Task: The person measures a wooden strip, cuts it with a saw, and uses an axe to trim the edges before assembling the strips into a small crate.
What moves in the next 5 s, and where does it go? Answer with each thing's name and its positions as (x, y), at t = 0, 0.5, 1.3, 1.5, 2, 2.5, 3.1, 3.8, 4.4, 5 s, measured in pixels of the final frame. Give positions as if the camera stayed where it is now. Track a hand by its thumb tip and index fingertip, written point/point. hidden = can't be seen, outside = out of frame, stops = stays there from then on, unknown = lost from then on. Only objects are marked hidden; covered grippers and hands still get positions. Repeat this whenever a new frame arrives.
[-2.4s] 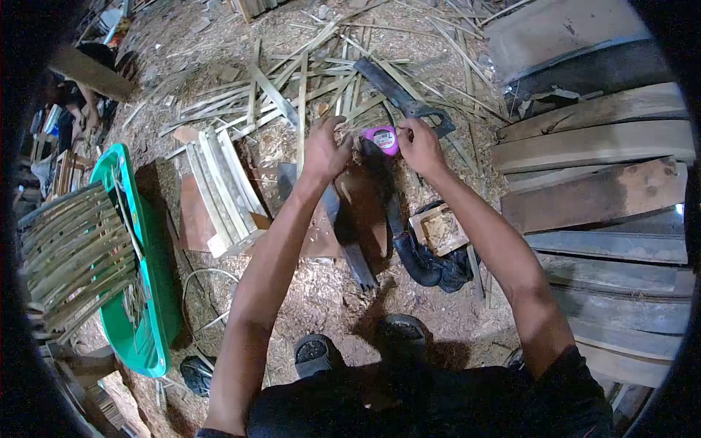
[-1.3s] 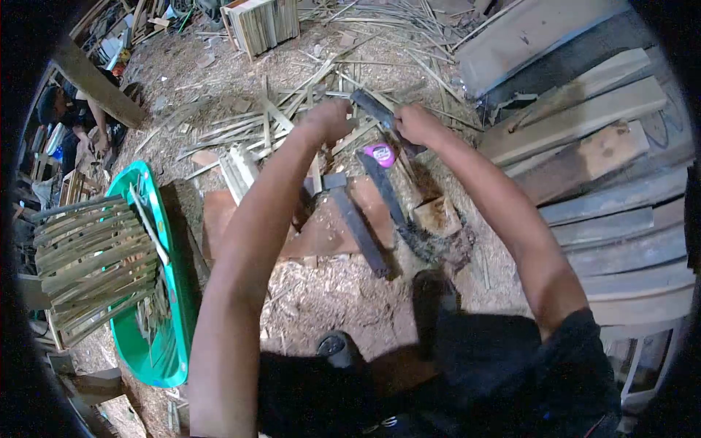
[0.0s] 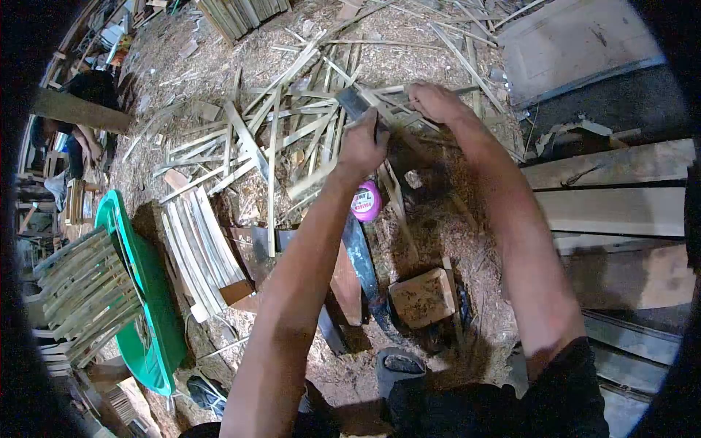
dark hand saw: (383, 131) (397, 160) (346, 188) stops
long flat wooden strip: (400, 89) (433, 60) hidden hidden (90, 348) (107, 348) (112, 340) (117, 329) (194, 303) (194, 312)
left hand: (386, 132)/(374, 108) (393, 98)/(386, 78) unknown
right hand: (413, 101)/(412, 97) (468, 54)/(467, 45) (76, 229)/(47, 186) (55, 285)/(32, 255) (99, 375)/(92, 344) (128, 392)/(128, 372) (162, 393)/(160, 375) (173, 374)/(174, 364) (226, 356)/(233, 351) (232, 366)/(241, 360)

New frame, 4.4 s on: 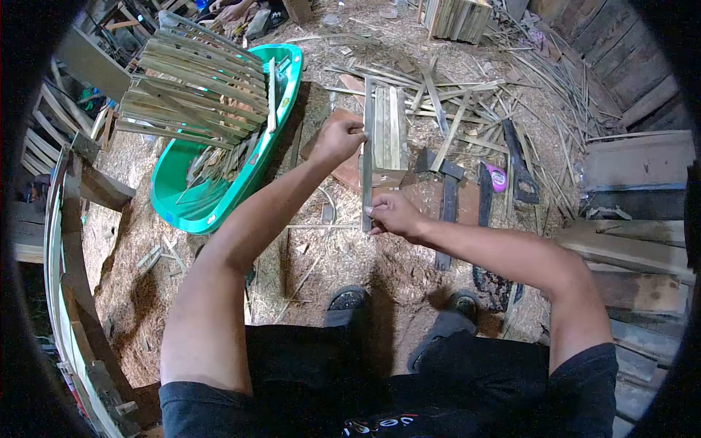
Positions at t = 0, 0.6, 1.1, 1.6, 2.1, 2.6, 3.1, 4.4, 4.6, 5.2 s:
long flat wooden strip: (368, 153) (370, 157) (373, 167) (377, 166) (379, 165) (388, 162) (388, 162) (391, 141) (390, 137) (389, 135)
left hand: (364, 134)/(361, 128) (367, 128)/(365, 129) (372, 137)/(372, 137) (377, 136)/(376, 135) (379, 136)/(377, 137) (385, 136)/(380, 147) stops
right hand: (363, 210)/(366, 212) (369, 218)/(371, 222) (363, 223)/(366, 228) (367, 220)/(367, 224) (372, 218)/(371, 225) (381, 214)/(381, 220) (382, 214)/(381, 220) (391, 181)/(384, 188) (390, 177)/(382, 186) (388, 174)/(378, 179)

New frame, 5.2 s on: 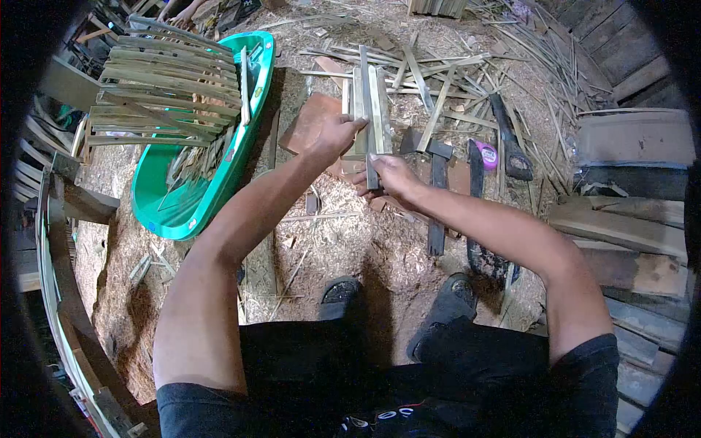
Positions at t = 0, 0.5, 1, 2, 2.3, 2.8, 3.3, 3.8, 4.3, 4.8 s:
dark hand saw: (507, 135) (507, 135) (510, 135) (515, 135) (523, 130) outside hidden hidden hidden hidden
long flat wooden strip: (369, 117) (369, 116) (371, 96) (459, 171) (468, 159) (373, 13) hidden hidden (80, 389) (76, 381)
left hand: (367, 119)/(363, 130) (369, 122)/(363, 131) (393, 154)/(411, 136) (500, 146)/(496, 162) (502, 131)/(499, 149) outside unknown
right hand: (371, 159)/(361, 165) (373, 158)/(364, 170) (410, 167)/(412, 173) (513, 178)/(517, 166) (515, 161)/(523, 159) (588, 53)/(581, 69) unknown

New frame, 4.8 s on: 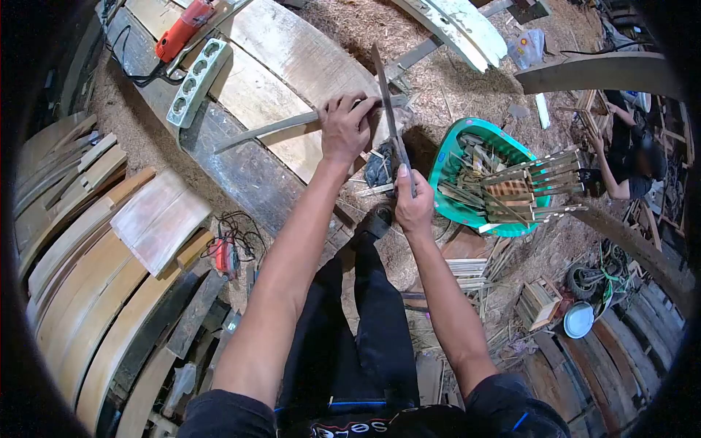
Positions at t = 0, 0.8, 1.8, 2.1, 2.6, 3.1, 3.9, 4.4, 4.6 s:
dark hand saw: (392, 120) (395, 136) (388, 119) (397, 150) (392, 127) (389, 84) (388, 82) (381, 134) (382, 133)
long flat wooden strip: (309, 117) (311, 115) (311, 115) (310, 116) (308, 116) (309, 91) (307, 94) (303, 137) (307, 137)
left hand: (363, 118)/(375, 100) (368, 120)/(377, 103) (370, 120)/(376, 102) (369, 117)/(375, 101) (370, 120)/(376, 102) (371, 96)/(375, 83) (358, 58)/(337, 38) (359, 105)/(334, 77) (354, 94)/(326, 71)
right hand: (401, 168)/(398, 185) (403, 186)/(397, 204) (395, 170)/(394, 187) (401, 204)/(397, 221) (397, 180)/(395, 196) (399, 118)/(400, 144) (398, 120)/(398, 145) (380, 178)/(379, 196) (386, 179)/(383, 199)

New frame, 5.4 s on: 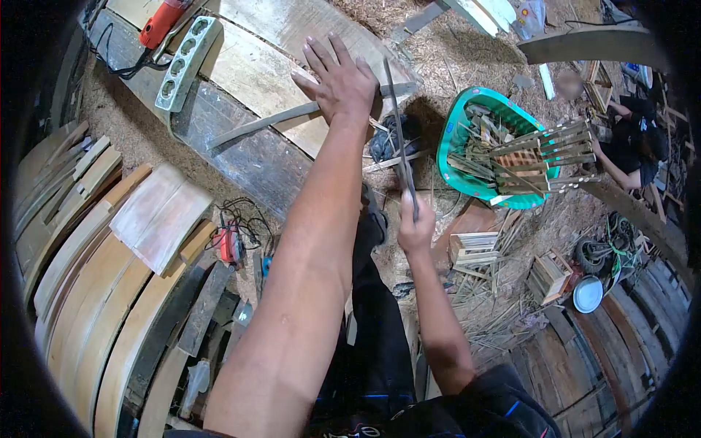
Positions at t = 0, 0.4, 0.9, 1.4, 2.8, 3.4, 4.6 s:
dark hand saw: (400, 137) (398, 128) (403, 145) (401, 136) (397, 106) (397, 109) (390, 79)
right hand: (404, 189)/(401, 206) (406, 195)/(404, 211) (408, 196)/(407, 212) (406, 195)/(402, 208) (405, 156)/(404, 174) (407, 165)/(406, 180) (407, 129)/(405, 148)

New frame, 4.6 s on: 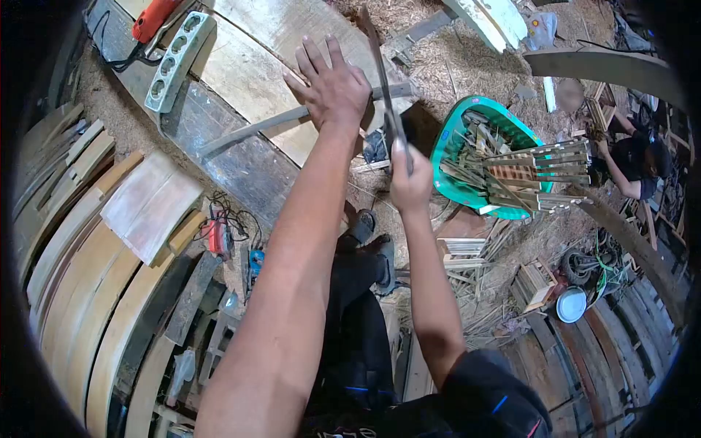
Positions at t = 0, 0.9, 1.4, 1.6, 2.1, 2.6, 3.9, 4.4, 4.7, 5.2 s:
dark hand saw: (386, 94) (397, 147) (405, 133) (418, 168) (406, 126) (400, 106) (400, 110) (403, 90) (403, 79) (407, 85)
long flat wooden strip: hidden (302, 82) (303, 84) (303, 82) (310, 74) hidden (312, 70) stops
right hand: (398, 149)/(395, 167) (394, 209)/(395, 206) (393, 194)/(390, 203) (402, 221)/(399, 229) (394, 179)/(389, 183) (387, 164)/(384, 172) (392, 167)/(388, 170) (395, 148)/(391, 160) (399, 138)/(395, 149) (402, 136)/(400, 157)

